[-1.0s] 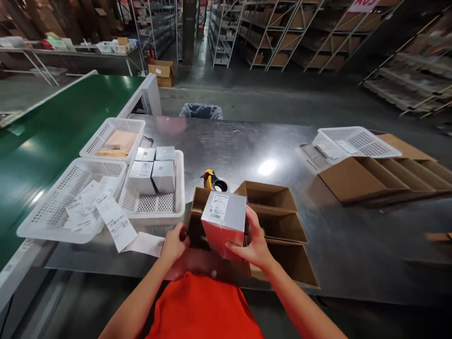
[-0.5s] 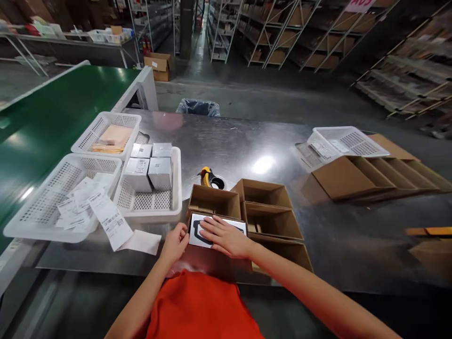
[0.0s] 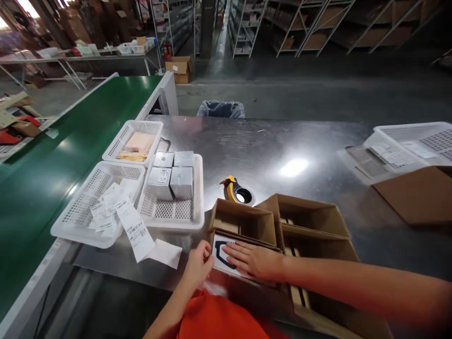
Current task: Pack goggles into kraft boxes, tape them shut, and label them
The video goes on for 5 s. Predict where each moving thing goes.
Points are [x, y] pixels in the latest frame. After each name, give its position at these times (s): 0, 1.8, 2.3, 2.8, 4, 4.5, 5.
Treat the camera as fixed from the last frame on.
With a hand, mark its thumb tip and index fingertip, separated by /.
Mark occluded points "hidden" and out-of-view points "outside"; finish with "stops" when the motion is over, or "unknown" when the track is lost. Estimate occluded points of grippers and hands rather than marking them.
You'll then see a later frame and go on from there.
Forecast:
white goggles box: [160, 183] [245, 206] [240, 215] [244, 219] [235, 221] [245, 224] [245, 224]
white goggles box: [182, 182] [182, 182] [182, 182] [182, 182] [183, 178] [189, 203] [336, 270]
left hand: [213, 259]/[213, 256] [213, 218]/[214, 220] unknown
right hand: [243, 269]/[225, 261] [259, 230]/[272, 209] [252, 237]/[255, 215] [241, 235]/[232, 213] [238, 223]/[227, 225] [216, 245]/[236, 213] [361, 311]/[318, 282]

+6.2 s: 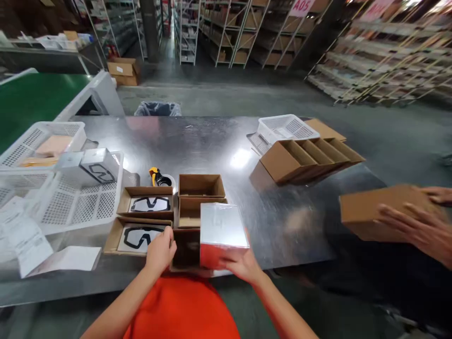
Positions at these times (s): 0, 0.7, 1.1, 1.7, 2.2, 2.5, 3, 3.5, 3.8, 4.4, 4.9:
white goggles box: [220, 233] [201, 243] [202, 245] [196, 247] stops
white goggles box: [100, 167] [100, 167] [100, 167] [100, 167] [105, 162] [108, 166] [137, 169] [198, 209] [209, 207] [200, 202] [206, 210]
left hand: [170, 241]/[172, 240] [168, 237]/[171, 238] [170, 238]/[172, 237] [170, 237]/[173, 238] [103, 166]/[92, 149] [105, 161]/[105, 144] [98, 154]/[93, 127] [183, 216]/[185, 192] [188, 194]/[186, 179] [174, 211]/[176, 210] [178, 209]/[175, 200]

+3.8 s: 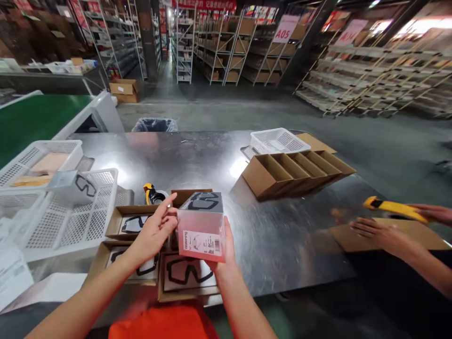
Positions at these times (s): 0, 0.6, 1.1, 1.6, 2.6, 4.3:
white goggles box: [202, 226] [192, 219] [199, 227] [201, 227] [202, 229] [191, 228]
white goggles box: [73, 188] [73, 188] [73, 188] [73, 188] [73, 188] [77, 174]
left hand: [176, 216]/[176, 199] [166, 231]/[168, 230] [170, 228]/[167, 218] [170, 226]/[170, 227] [169, 226]/[169, 227] [76, 178]/[71, 156]
right hand: [224, 215]/[199, 213] [201, 236]/[200, 207] [198, 241]/[186, 220] [197, 239]/[185, 221] [198, 243]/[187, 229] [178, 216]/[169, 213]

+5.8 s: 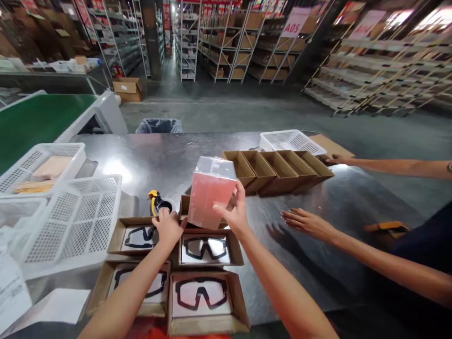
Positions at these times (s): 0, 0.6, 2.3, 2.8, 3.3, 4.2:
white goggles box: [140, 284] [140, 284] [140, 282] [123, 297] [104, 325] [93, 336]
white goggles box: [211, 193] [200, 206] [196, 213] stops
kraft cardboard box: [132, 290] [132, 290] [134, 296] [112, 313] [88, 338] [89, 333]
kraft cardboard box: [207, 303] [207, 303] [207, 303] [209, 294] [191, 294] [191, 294]
left hand: [182, 218]/[177, 218] [176, 214]/[175, 216] [105, 279]/[108, 272] [79, 312]/[92, 297] outside/[81, 289] outside/[80, 325]
right hand: [214, 206]/[233, 178] [208, 220]/[196, 203] [233, 268]/[235, 250] [240, 294]/[242, 284] outside/[135, 285] [119, 319]/[123, 312]

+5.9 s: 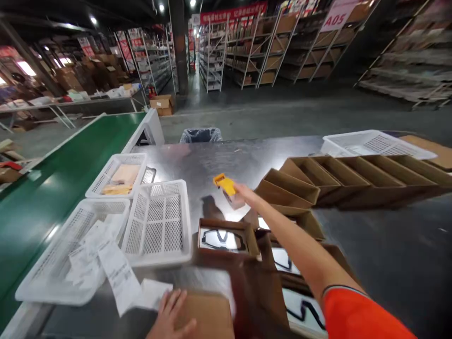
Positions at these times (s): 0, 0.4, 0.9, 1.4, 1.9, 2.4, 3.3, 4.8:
kraft cardboard box: [201, 316] [199, 336] [177, 334] [176, 327] [177, 322] [186, 315] [192, 327] [183, 332]
yellow tape dispenser: [228, 189] [229, 304] outside outside outside [207, 338] outside outside
left hand: [187, 326]/[195, 306] outside/[195, 335] [163, 322]/[170, 307] [171, 315]/[170, 332] [144, 309]/[143, 322] [169, 314]/[171, 316] outside/[176, 297] outside/[194, 304]
right hand: [233, 178]/[229, 184] [253, 306]/[247, 319] [231, 338]/outside [218, 335]/outside [196, 333]/outside [195, 332]/outside outside outside

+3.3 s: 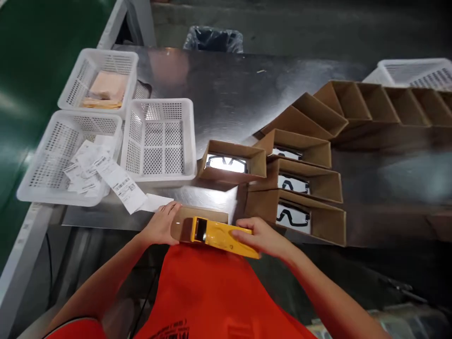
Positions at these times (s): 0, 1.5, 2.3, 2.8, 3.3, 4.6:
white goggles box: [293, 217] [293, 217] [293, 217] [293, 217] [293, 217] [231, 227]
kraft cardboard box: [198, 222] [187, 224] [202, 233] outside [377, 248] [376, 244]
kraft cardboard box: [297, 218] [297, 218] [297, 218] [297, 218] [297, 218] [232, 231]
yellow tape dispenser: [220, 236] [254, 250] [243, 247] [305, 298] outside [293, 233]
left hand: [177, 240]/[183, 205] [188, 244]/[198, 210] [211, 261]/[230, 230] outside [353, 273]/[367, 265] [222, 217]/[222, 189]
right hand: [230, 232]/[243, 241] [271, 252]/[278, 260] [248, 237]/[250, 243] unknown

